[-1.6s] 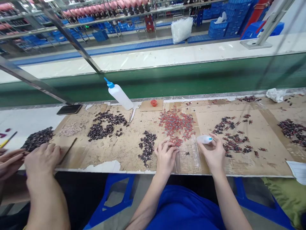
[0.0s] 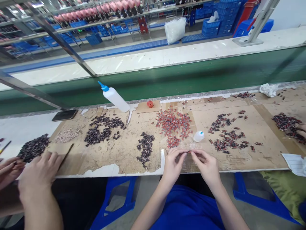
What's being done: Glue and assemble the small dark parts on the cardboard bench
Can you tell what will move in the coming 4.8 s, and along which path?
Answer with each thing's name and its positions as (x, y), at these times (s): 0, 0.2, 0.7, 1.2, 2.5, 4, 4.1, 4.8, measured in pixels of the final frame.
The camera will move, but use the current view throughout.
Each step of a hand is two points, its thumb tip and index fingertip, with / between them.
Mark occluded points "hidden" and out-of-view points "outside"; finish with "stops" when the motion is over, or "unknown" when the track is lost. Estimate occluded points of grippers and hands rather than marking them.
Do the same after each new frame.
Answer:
small glue bottle with blue nozzle: (199, 136) (199, 136) (199, 136) (199, 136) (212, 146) (199, 149) (200, 149) (203, 136)
small dark part: (188, 151) (188, 152) (189, 153) (198, 154) hidden hidden hidden hidden
small red part: (191, 151) (191, 151) (191, 154) (200, 153) hidden hidden hidden hidden
left hand: (186, 153)/(189, 153) (187, 154)/(189, 153) (190, 156)/(190, 155) (188, 156)/(187, 148) (182, 153)/(185, 155) (180, 155)/(183, 153) (180, 155)/(183, 153) (169, 150)/(170, 151)
right hand: (191, 153)/(189, 153) (190, 154)/(189, 154) (191, 156)/(190, 156) (203, 155)/(201, 153) (208, 146)/(209, 145) (196, 147)/(198, 151) (197, 147)/(198, 151) (197, 140)/(209, 132)

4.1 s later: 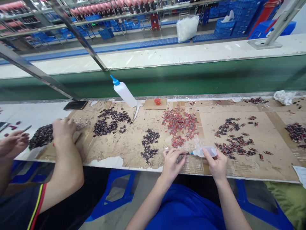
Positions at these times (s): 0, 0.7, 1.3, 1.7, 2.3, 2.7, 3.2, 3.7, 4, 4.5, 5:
small glue bottle with blue nozzle: (205, 152) (210, 140) (208, 140) (208, 140) (208, 140) (208, 140) (208, 140) (208, 140) (208, 140) (208, 140) (212, 146)
small dark part: (188, 153) (187, 153) (188, 153) (188, 153) (191, 154) (193, 155) (194, 158) (193, 159) (205, 156) hidden hidden
small red part: hidden hidden (187, 151) (195, 151) (193, 153) (195, 154) (196, 157) (196, 159) (207, 156) hidden hidden
left hand: (184, 156)/(186, 154) (173, 150)/(174, 150) (182, 152)/(184, 153) (186, 156)/(188, 153) (190, 156)/(190, 155) (195, 159)/(193, 156) (195, 161)/(195, 160) (195, 161)/(194, 160) (188, 157)/(189, 151) (155, 147)/(159, 147) (158, 143)/(163, 143)
right hand: (203, 149)/(203, 154) (203, 142)/(216, 136) (187, 155)/(187, 152) (195, 153)/(193, 151) (193, 155)/(192, 156) (195, 157)/(195, 156) (196, 160)/(195, 162) (197, 162)/(194, 161) (210, 159)/(208, 157) (203, 142)/(210, 136) unknown

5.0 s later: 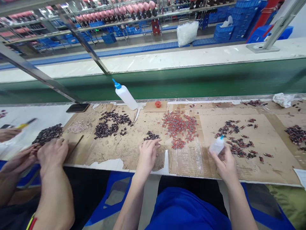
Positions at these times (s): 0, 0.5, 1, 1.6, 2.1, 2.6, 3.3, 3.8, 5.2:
small glue bottle with blue nozzle: (211, 148) (215, 156) (207, 153) (208, 153) (210, 153) (208, 142) (204, 139) stops
small red part: hidden hidden hidden hidden hidden hidden hidden (196, 148) (196, 155)
left hand: (158, 146)/(163, 145) (188, 156)/(190, 155) (186, 156)/(189, 155) (186, 156)/(189, 156) (186, 156)/(189, 156) (186, 143)/(187, 143) (186, 140)/(188, 141) (190, 149)/(193, 149) (193, 158)/(195, 157)

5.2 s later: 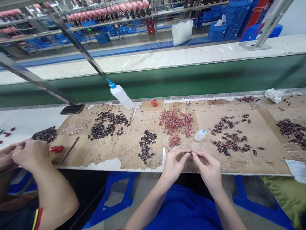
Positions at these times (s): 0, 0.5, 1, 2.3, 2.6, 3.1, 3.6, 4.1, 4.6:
small glue bottle with blue nozzle: (200, 135) (200, 135) (200, 135) (203, 150) (202, 149) (203, 149) (210, 147) (198, 137) (198, 139)
left hand: (189, 154)/(192, 153) (191, 156)/(194, 155) (152, 141)/(155, 143) (183, 153)/(185, 152) (183, 154)/(185, 152) (183, 153)/(185, 152) (183, 153)/(185, 152) (171, 147)/(172, 146) (177, 147)/(179, 148)
right hand: (192, 154)/(190, 153) (194, 156)/(193, 152) (208, 144)/(215, 136) (201, 148)/(205, 153) (200, 148)/(203, 152) (201, 147)/(203, 151) (207, 146)/(209, 147) (194, 141)/(203, 133) (188, 153)/(189, 149)

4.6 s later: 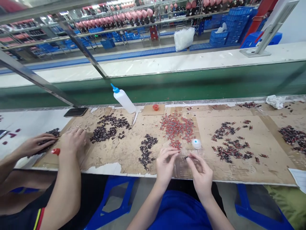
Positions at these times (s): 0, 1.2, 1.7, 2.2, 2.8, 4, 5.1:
small dark part: (185, 157) hidden hidden (187, 150) (193, 146) (194, 149) hidden
left hand: (177, 153)/(180, 154) (189, 154)/(190, 151) unknown
right hand: (188, 159)/(190, 155) (195, 161)/(193, 157) unknown

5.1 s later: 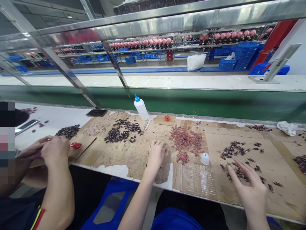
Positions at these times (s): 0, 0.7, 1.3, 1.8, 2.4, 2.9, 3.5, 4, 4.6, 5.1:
small glue bottle with blue nozzle: (205, 158) (216, 162) (219, 171) (212, 176) (212, 174) (211, 173) (210, 160) (212, 166) stops
left hand: (166, 147)/(168, 147) (163, 147)/(164, 150) (189, 174)/(191, 176) (190, 175)/(193, 173) (190, 175)/(192, 174) (190, 175)/(193, 173) (176, 163)/(177, 163) (179, 164)/(182, 166) (188, 174)/(192, 173) (194, 174)/(197, 174)
right hand: (228, 167)/(231, 162) (211, 166)/(216, 165) (217, 168)/(216, 168) (210, 172)/(210, 178) (209, 169)/(209, 175) (208, 169)/(209, 174) (205, 163)/(212, 156) (202, 177)/(214, 168) (202, 177)/(199, 174) (201, 177)/(198, 175)

